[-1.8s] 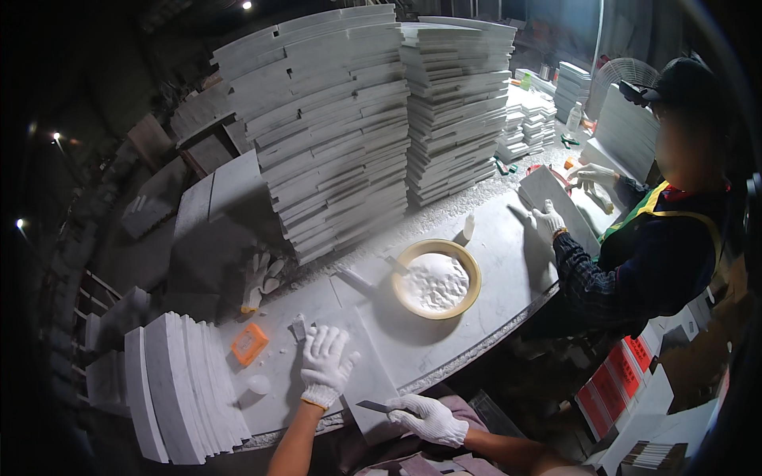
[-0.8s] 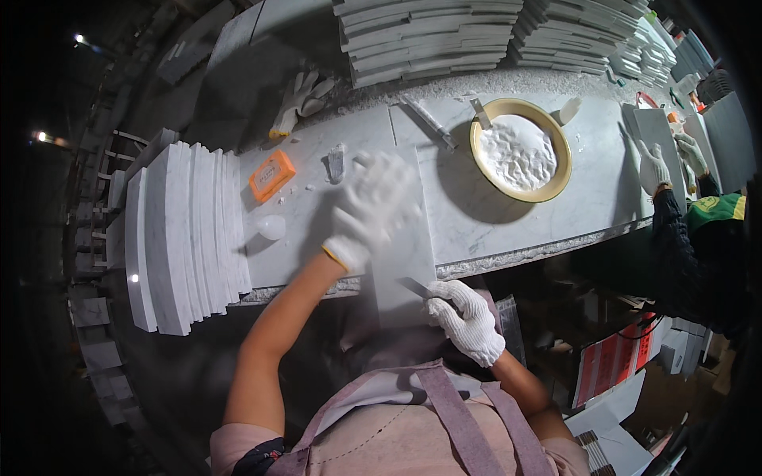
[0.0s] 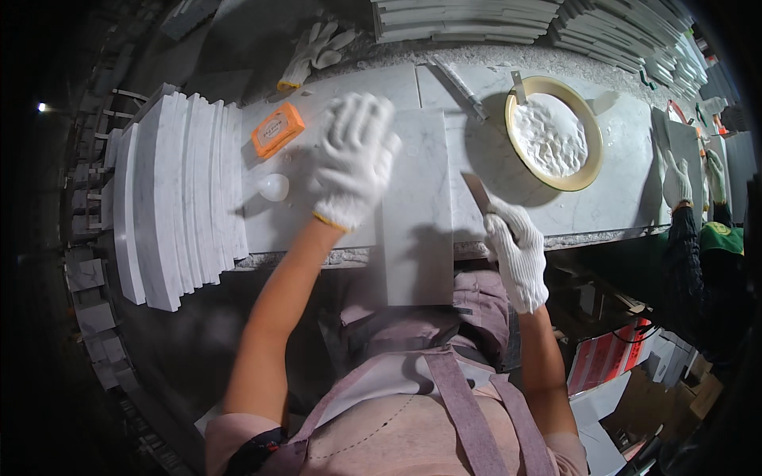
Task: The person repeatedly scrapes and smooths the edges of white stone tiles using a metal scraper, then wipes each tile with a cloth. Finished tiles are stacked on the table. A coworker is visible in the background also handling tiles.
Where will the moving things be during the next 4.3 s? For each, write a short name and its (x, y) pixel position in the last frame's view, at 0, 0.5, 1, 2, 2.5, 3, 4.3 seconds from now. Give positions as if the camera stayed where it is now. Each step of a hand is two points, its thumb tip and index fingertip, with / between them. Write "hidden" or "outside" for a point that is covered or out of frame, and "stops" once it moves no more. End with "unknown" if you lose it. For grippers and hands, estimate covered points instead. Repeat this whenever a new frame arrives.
metal scraper blade: (477, 193) (416, 135) (409, 136) (401, 156) (402, 134) (398, 161) (409, 179)
left hand: (392, 144)/(384, 107) (391, 211)/(390, 180) (394, 211)/(391, 185) (394, 210)/(392, 188) (391, 207)/(391, 188) (392, 207)/(390, 188) (419, 222)/(422, 221)
right hand: (487, 220)/(486, 202) (445, 160)/(435, 140) (443, 157)/(426, 138) (443, 170)/(417, 151) (435, 150)/(418, 136) (444, 169)/(419, 152) (520, 136)/(525, 120)

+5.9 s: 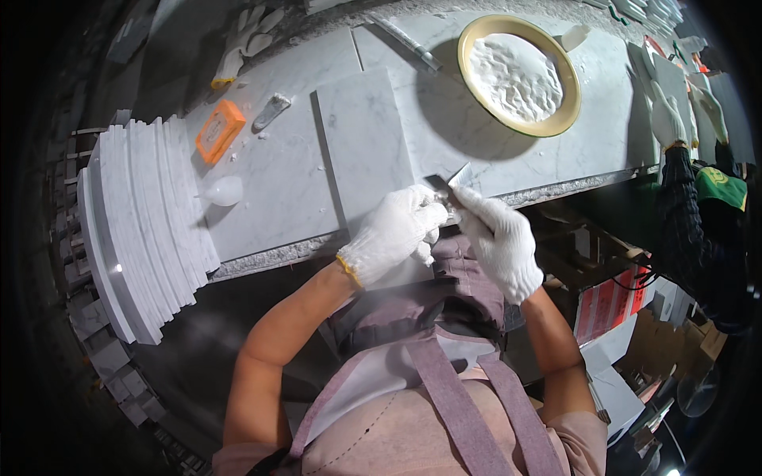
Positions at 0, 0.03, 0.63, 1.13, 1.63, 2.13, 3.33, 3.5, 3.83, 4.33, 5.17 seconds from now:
metal scraper blade: (455, 182) (453, 180) (447, 191) (447, 191) (445, 189) (446, 188) (460, 182) (434, 164) (404, 165) (469, 91) (469, 70)
long dark metal scraper blade: (443, 187) (451, 181) (463, 173) (465, 176) (460, 179) (461, 173) (452, 196) (500, 177) (478, 173) (488, 182) (493, 186)
left hand: (443, 210)/(442, 218) (443, 210)/(442, 218) (442, 209)/(441, 215) (442, 211)/(440, 216) (441, 205)/(438, 213) (440, 206)/(438, 213) (426, 200)/(423, 185) (430, 198)/(422, 179) (402, 180)/(401, 167) (439, 105)/(424, 102) (387, 126)/(367, 80)
right hand: (470, 207)/(463, 178) (472, 205)/(464, 175) (470, 204)/(464, 175) (479, 207)/(473, 180) (465, 214)/(464, 187) (461, 212)/(465, 186) (467, 225)/(465, 198) (497, 203)/(508, 178) (486, 203)/(499, 173) (494, 211)/(503, 184) (500, 219)/(506, 193)

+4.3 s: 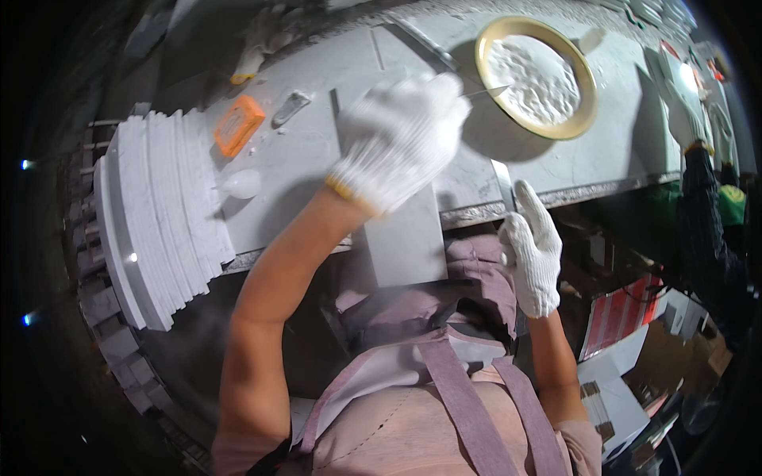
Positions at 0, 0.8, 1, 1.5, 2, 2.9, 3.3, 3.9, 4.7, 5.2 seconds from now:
metal scraper blade: (486, 92) (488, 71) stops
long dark metal scraper blade: (505, 184) (509, 188) (522, 191) (517, 179) (511, 197) (403, 98) (391, 110) (384, 123) (453, 197) (577, 158)
left hand: (457, 104)/(442, 102) (406, 125)/(386, 79) (442, 197)/(427, 141) (405, 127)/(401, 88) (412, 244)/(407, 201) (375, 283)/(374, 277) (373, 281)/(372, 274) (368, 279)/(368, 273) (370, 269)/(371, 273) (429, 246)/(432, 231)
right hand: (510, 213)/(519, 187) (516, 222)/(523, 196) (523, 229)/(534, 201) (516, 218)/(527, 188) (506, 227)/(500, 217) (433, 121)/(425, 96) (425, 124)/(407, 108) (425, 134)/(399, 116) (475, 236)/(481, 188) (573, 187)/(557, 175)

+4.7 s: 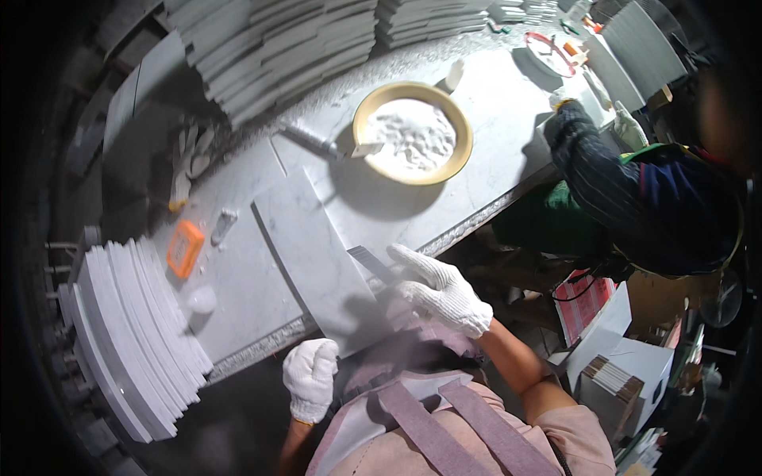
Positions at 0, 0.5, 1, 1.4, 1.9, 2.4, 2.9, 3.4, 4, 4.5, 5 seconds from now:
long dark metal scraper blade: (371, 264) (467, 190) (404, 236) (397, 249) (387, 267) (378, 286) (412, 251) (419, 242) (488, 177) (464, 149) (464, 148)
left hand: (327, 345)/(331, 349) (365, 309)/(363, 297) (390, 284)/(380, 261) (376, 277)/(374, 271) (328, 270)/(328, 269) (346, 275)/(345, 269) (354, 289)/(341, 266) (305, 252)/(292, 226) (298, 228)/(280, 206) (321, 266)/(301, 244) (331, 265)/(321, 242)
right hand: (400, 288)/(393, 248) (465, 215)/(450, 210) (429, 263)/(420, 237) (394, 295)/(387, 279) (403, 287)/(395, 280) (399, 293)/(387, 279) (445, 250)/(436, 236) (452, 245)/(444, 233) (514, 191)/(512, 179) (483, 152)/(480, 144) (463, 248)/(458, 217)

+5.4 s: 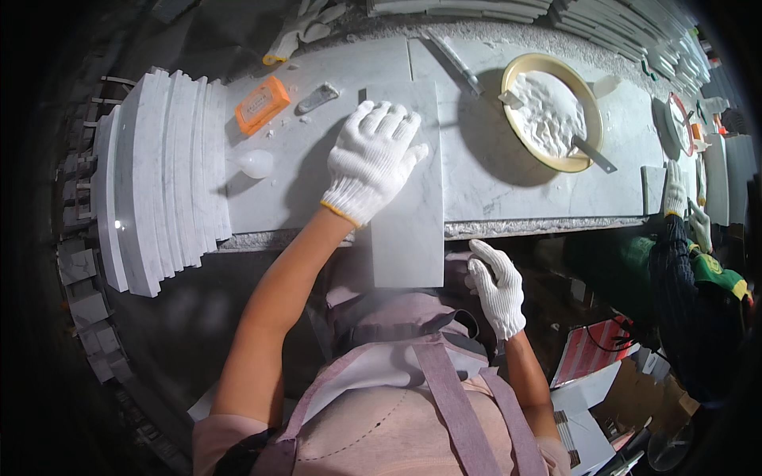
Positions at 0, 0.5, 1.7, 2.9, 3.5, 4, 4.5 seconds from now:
small gray sanding strip: (317, 98) (317, 98) hidden (396, 181) (401, 134) (390, 119) (388, 107)
left hand: (418, 150)/(416, 122) (390, 275)/(385, 261) (340, 97)/(327, 92) (365, 174)/(372, 153) (362, 177)/(366, 163) (368, 193)/(371, 176) (377, 221)/(379, 202)
right hand: (473, 263)/(474, 242) (455, 264)/(438, 276) (440, 263)/(432, 266) (424, 202)/(433, 160) (424, 139)/(420, 125) (417, 132)/(409, 118) (414, 124)/(408, 113)

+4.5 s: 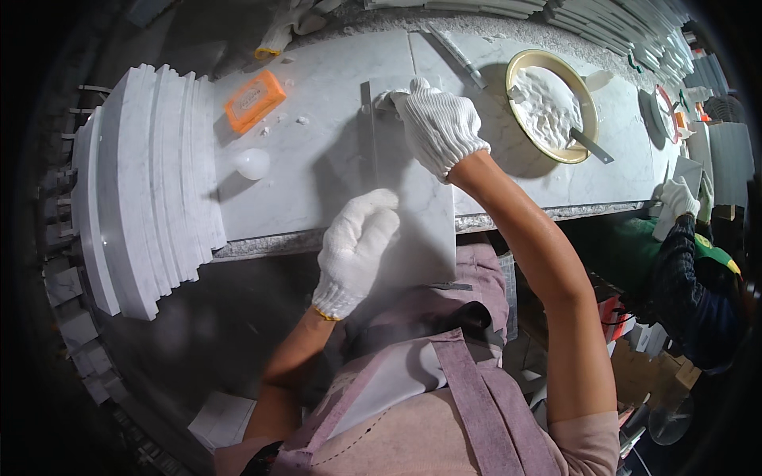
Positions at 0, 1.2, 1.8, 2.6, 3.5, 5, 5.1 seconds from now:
white marble tile: (413, 181) (413, 181) (413, 181) (413, 181) (413, 181) (399, 189) (395, 191)
small gray sanding strip: (386, 101) (491, 218) (375, 36) stops
left hand: (388, 218)/(388, 199) (393, 324)/(415, 299) (361, 287)/(378, 281) (352, 270)/(362, 265) (409, 132)/(399, 98) (402, 256)/(388, 238) (399, 256)/(386, 240)
right hand: (417, 119)/(410, 107) (509, 235)/(511, 208) (387, 184)/(392, 134) (476, 242)/(465, 237) (445, 249)/(434, 251) (420, 299)/(402, 277) (421, 300)/(403, 280)

